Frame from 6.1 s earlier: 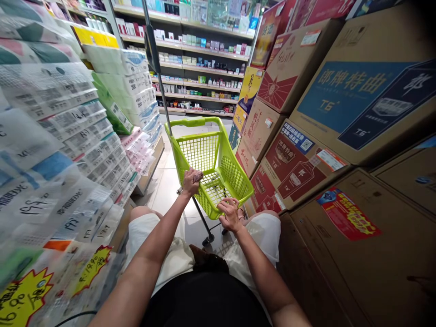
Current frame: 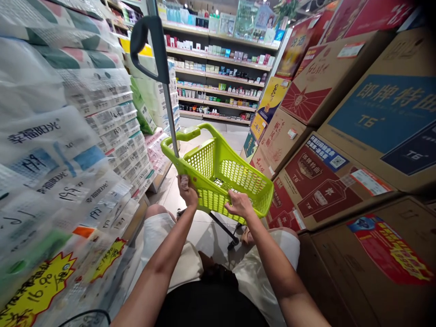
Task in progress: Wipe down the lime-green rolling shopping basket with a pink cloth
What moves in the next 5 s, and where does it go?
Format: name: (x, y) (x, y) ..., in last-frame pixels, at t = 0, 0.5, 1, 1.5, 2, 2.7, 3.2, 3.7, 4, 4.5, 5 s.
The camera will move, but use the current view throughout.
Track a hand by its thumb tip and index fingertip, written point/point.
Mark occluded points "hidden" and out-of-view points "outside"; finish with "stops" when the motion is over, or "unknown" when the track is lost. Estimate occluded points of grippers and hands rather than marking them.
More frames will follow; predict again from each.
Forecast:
lime-green rolling shopping basket: (217, 176) (216, 176) (220, 177) (215, 173) (223, 172) (231, 171) stops
pink cloth: (182, 187) (177, 185) (171, 153) (177, 153) (194, 160) (201, 164) (204, 167) (196, 172) (191, 175) (186, 160) (191, 179)
right hand: (227, 201)/(229, 198) (229, 201)/(231, 197) (230, 199)/(231, 195) (221, 181)/(221, 179) (225, 177)/(227, 177) (233, 182)/(236, 178) (232, 184)/(234, 179) (237, 183)/(237, 181) (233, 174)/(230, 171) (220, 172)/(217, 180) (220, 174)/(216, 182)

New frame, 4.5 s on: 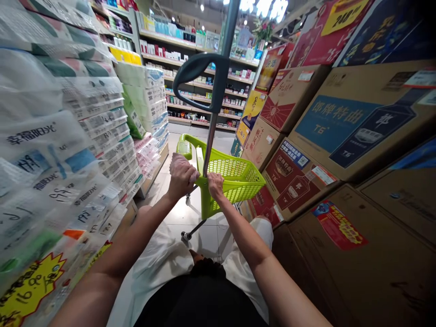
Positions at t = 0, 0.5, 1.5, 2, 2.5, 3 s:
pink cloth: (179, 163) (183, 180) (184, 184) (176, 174) (183, 177) (182, 180)
left hand: (196, 173)/(198, 173) (202, 183)/(188, 180) (191, 185)/(188, 186) (173, 168)/(170, 169) (177, 168)/(187, 172) (177, 173)/(187, 177)
right hand: (210, 174)/(207, 182) (209, 176)/(206, 183) (211, 177)/(209, 184) (211, 177)/(209, 185) (215, 179)/(213, 187) (216, 180)/(216, 188)

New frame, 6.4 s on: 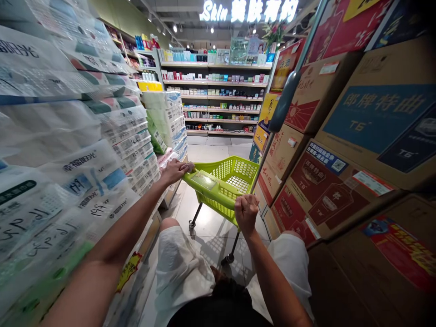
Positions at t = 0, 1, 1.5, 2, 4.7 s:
pink cloth: (183, 166) (199, 166) (195, 174) (190, 184) hidden
left hand: (190, 168)/(191, 170) (207, 167)/(205, 167) unknown
right hand: (238, 199)/(236, 208) (238, 196)/(237, 206) (243, 197)/(244, 206) (248, 195)/(247, 192) (238, 200)/(233, 194)

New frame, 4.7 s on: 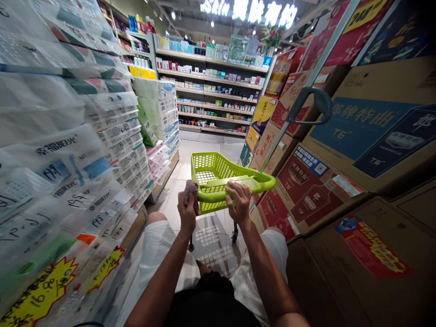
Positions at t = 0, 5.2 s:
lime-green rolling shopping basket: (221, 181) (212, 184)
right hand: (228, 196)/(223, 190) (227, 202)/(224, 207)

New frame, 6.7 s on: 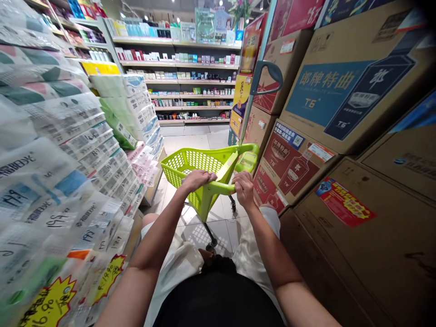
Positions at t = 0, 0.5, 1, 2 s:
pink cloth: (208, 176) (201, 173) (208, 175) (234, 151)
left hand: (210, 178)/(210, 184) (200, 173)/(201, 178) (209, 177)/(210, 175) (232, 154)/(234, 151)

